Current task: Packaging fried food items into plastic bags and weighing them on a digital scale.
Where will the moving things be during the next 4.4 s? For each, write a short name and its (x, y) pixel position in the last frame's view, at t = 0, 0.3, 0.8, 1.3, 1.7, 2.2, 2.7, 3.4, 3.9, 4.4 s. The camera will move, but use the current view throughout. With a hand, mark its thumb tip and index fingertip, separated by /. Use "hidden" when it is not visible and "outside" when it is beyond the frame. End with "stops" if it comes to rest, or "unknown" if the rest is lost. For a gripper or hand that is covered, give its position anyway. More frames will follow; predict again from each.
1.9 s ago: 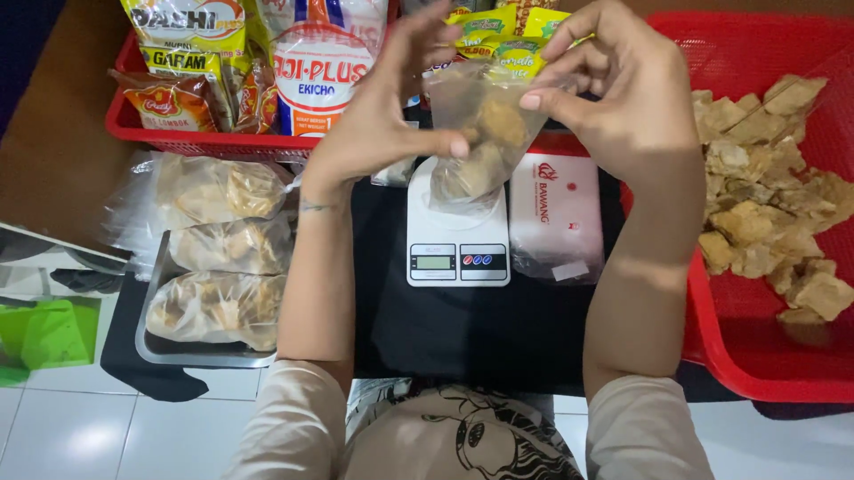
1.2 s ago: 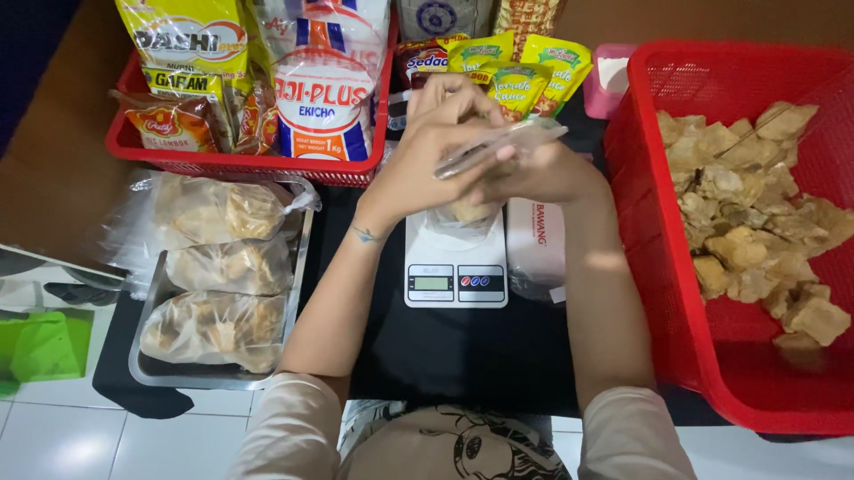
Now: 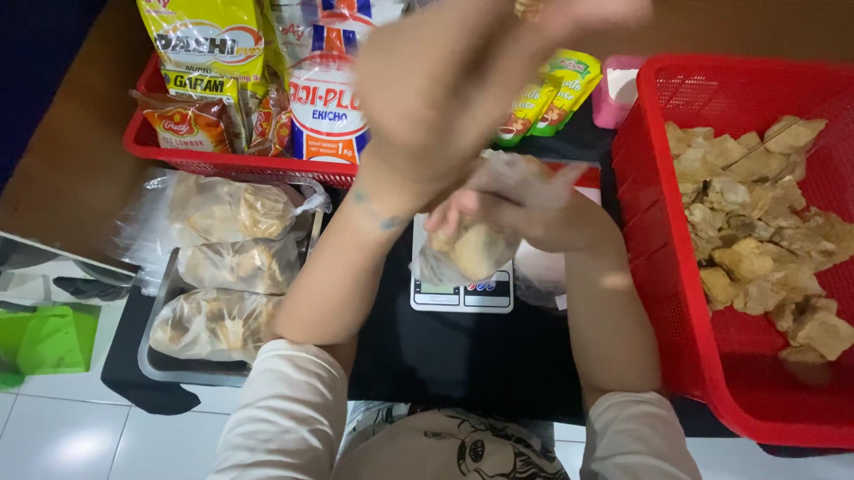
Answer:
clear plastic bag of fried tofu pieces: (483, 233) (550, 300) (521, 287) (500, 202) (486, 208) (469, 221) (469, 203) (489, 220) (487, 218) (483, 231)
left hand: (548, 35)/(499, 49) (422, 193)/(438, 248) (441, 252)/(492, 278) (432, 262)/(413, 210) (453, 281)/(388, 218) (428, 259)/(406, 221) (425, 246)/(405, 209) (424, 255)/(441, 217) (443, 268)/(439, 212) (433, 305)/(413, 259)
right hand: (466, 201)/(451, 226) (633, 247)/(581, 298) (603, 275)/(553, 319) (633, 102)/(617, 20) (611, 102)/(558, 54) (551, 140)/(509, 163) (493, 171)/(476, 145) (607, 122)/(558, 159) (699, 88)/(629, 145) (654, 78)/(614, 120)

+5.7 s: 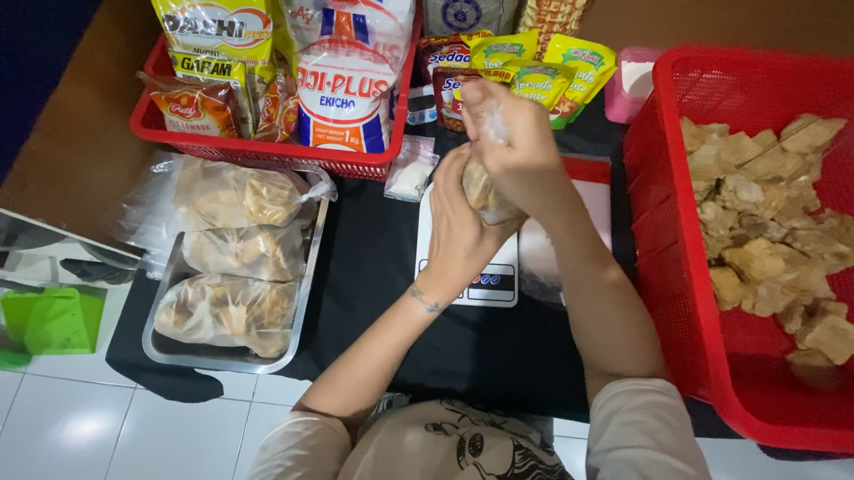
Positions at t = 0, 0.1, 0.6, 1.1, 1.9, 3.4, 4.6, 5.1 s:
clear plastic bag of fried tofu pieces: (488, 187) (489, 189) (494, 179) (494, 190) (504, 206) (487, 219) (470, 194) (484, 206)
left hand: (528, 216)/(465, 151) (537, 235)/(459, 151) (471, 164)/(502, 186) (499, 183)/(492, 191) (512, 227)/(516, 232) (490, 185)/(491, 181) (463, 183)/(469, 134) (487, 186)/(488, 176)
right hand: (470, 113)/(473, 136) (467, 102)/(474, 138) (474, 107)/(429, 100) (489, 243)/(483, 173) (511, 235)/(519, 246) (504, 154)/(533, 146) (497, 135)/(510, 114) (523, 125)/(522, 109)

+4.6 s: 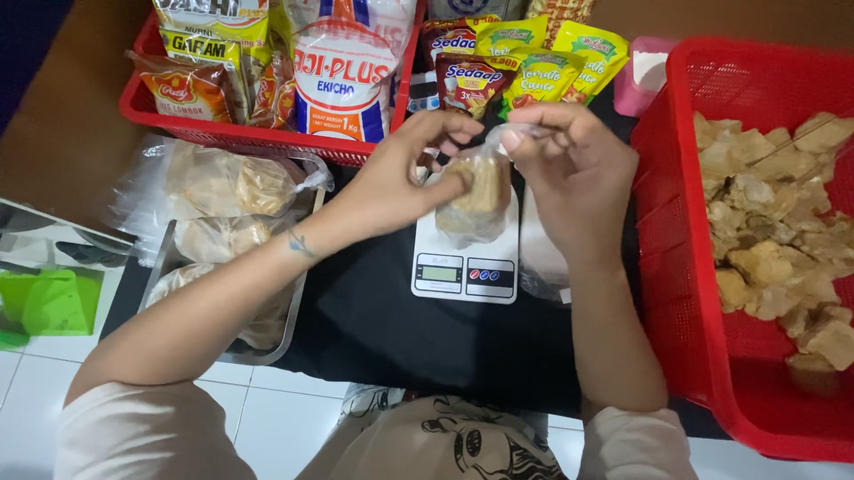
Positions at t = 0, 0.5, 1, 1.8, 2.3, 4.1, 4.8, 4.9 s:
clear plastic bag of fried tofu pieces: (474, 191) (489, 204) (478, 201) (464, 201) (472, 214) (522, 234) (489, 196) (486, 198)
left hand: (467, 179)/(475, 127) (492, 182)/(494, 172) (512, 144)/(507, 141) (480, 131)/(495, 126) (487, 102)/(507, 131) (484, 315)/(481, 312) (468, 207)/(515, 221) (466, 206)/(508, 221)
right hand: (505, 130)/(520, 107) (533, 119)/(533, 102) (449, 215)/(443, 161) (456, 182)/(450, 171) (444, 178)/(449, 161) (608, 119)/(572, 77) (486, 192)/(456, 140) (471, 202)/(443, 147)

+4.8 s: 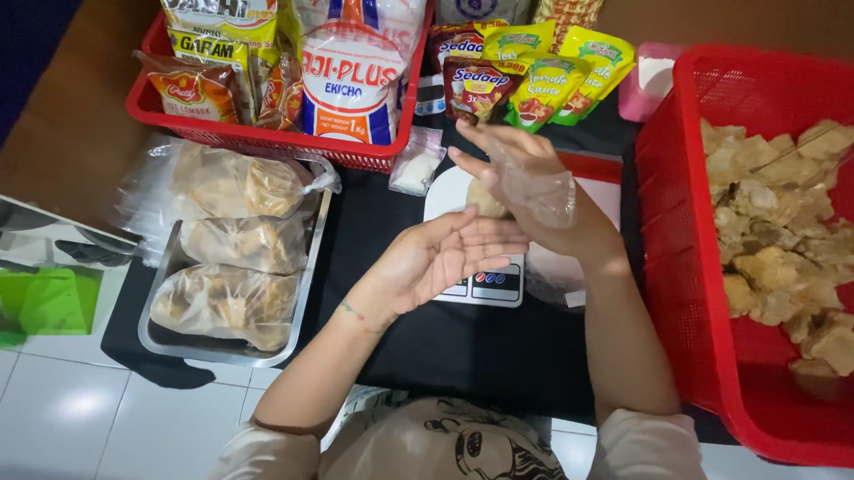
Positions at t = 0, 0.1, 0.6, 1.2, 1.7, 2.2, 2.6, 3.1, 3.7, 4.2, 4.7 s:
clear plastic bag of fried tofu pieces: (494, 200) (491, 201) (494, 218) (491, 215) (489, 220) (476, 210) (484, 211) (490, 219) (496, 213) stops
left hand: (472, 211)/(519, 224) (470, 209)/(512, 224) (483, 256)/(489, 236) (493, 258)/(505, 257) (483, 275)/(498, 280) (486, 264)/(479, 259) (469, 228)/(464, 224) (493, 201)/(497, 197) (500, 186)/(511, 168) (494, 173)/(499, 168) (512, 165)/(499, 129)
right hand: (492, 196)/(462, 144) (476, 205)/(448, 151) (458, 250)/(488, 229) (485, 304)/(493, 300) (525, 311)/(516, 330) (481, 278)/(478, 282) (483, 236)/(482, 248) (504, 194)/(502, 200) (509, 157)/(529, 156) (501, 171)/(506, 157) (517, 155)/(527, 153)

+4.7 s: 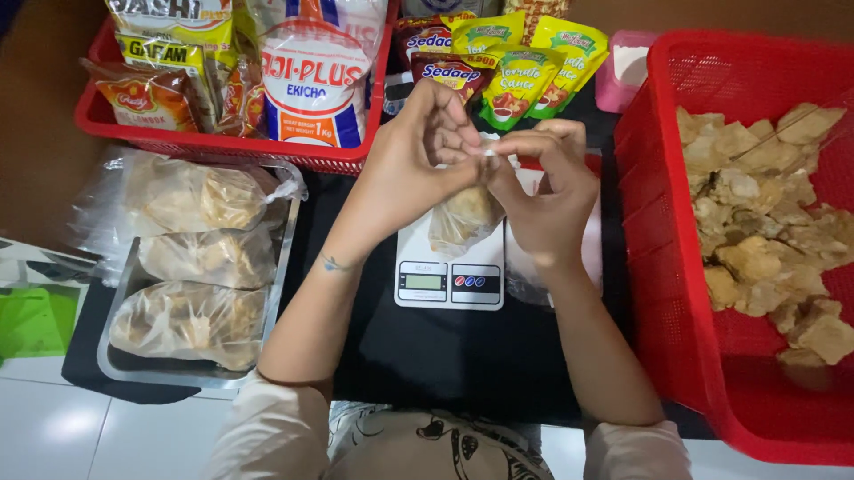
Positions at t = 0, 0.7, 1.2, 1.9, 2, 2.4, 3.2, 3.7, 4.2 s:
left hand: (480, 164)/(464, 126) (473, 157)/(459, 112) (477, 154)/(486, 132) (482, 144)/(491, 128) (479, 137)/(487, 130) (485, 146)/(483, 129) (463, 149)/(460, 154) (478, 150)/(486, 152) (486, 137)/(487, 152)
right hand: (486, 154)/(496, 151) (484, 151)/(500, 136) (499, 144)/(552, 121) (502, 142)/(495, 131) (499, 144)/(496, 136) (495, 157)/(496, 151) (472, 158)/(474, 154) (498, 163)/(497, 154) (500, 164)/(491, 159)

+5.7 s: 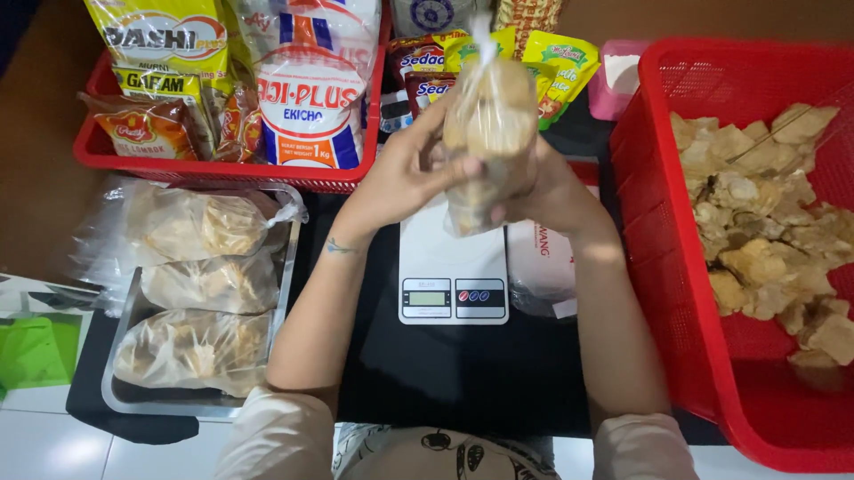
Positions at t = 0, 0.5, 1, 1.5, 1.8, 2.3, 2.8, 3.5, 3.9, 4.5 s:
clear plastic bag of fried tofu pieces: (488, 144) (460, 126) (472, 136) (489, 149) (504, 141) (622, 127) (530, 145) (294, 191) (48, 306) outside
left hand: (479, 167)/(471, 83) (488, 130)/(433, 82) (492, 152)/(449, 80) (494, 130)/(464, 106) (476, 148)/(459, 102) (579, 242)/(589, 236) (533, 204)/(478, 117) (291, 213)/(267, 172) outside outside
right hand: (491, 216)/(481, 138) (484, 164)/(485, 124) (475, 174)/(488, 122) (514, 145)/(504, 158) (538, 135)/(517, 134) (720, 107)/(654, 62) (616, 121)/(560, 138) (610, 99)/(586, 127) (565, 139)/(571, 121) (559, 146)/(568, 129)

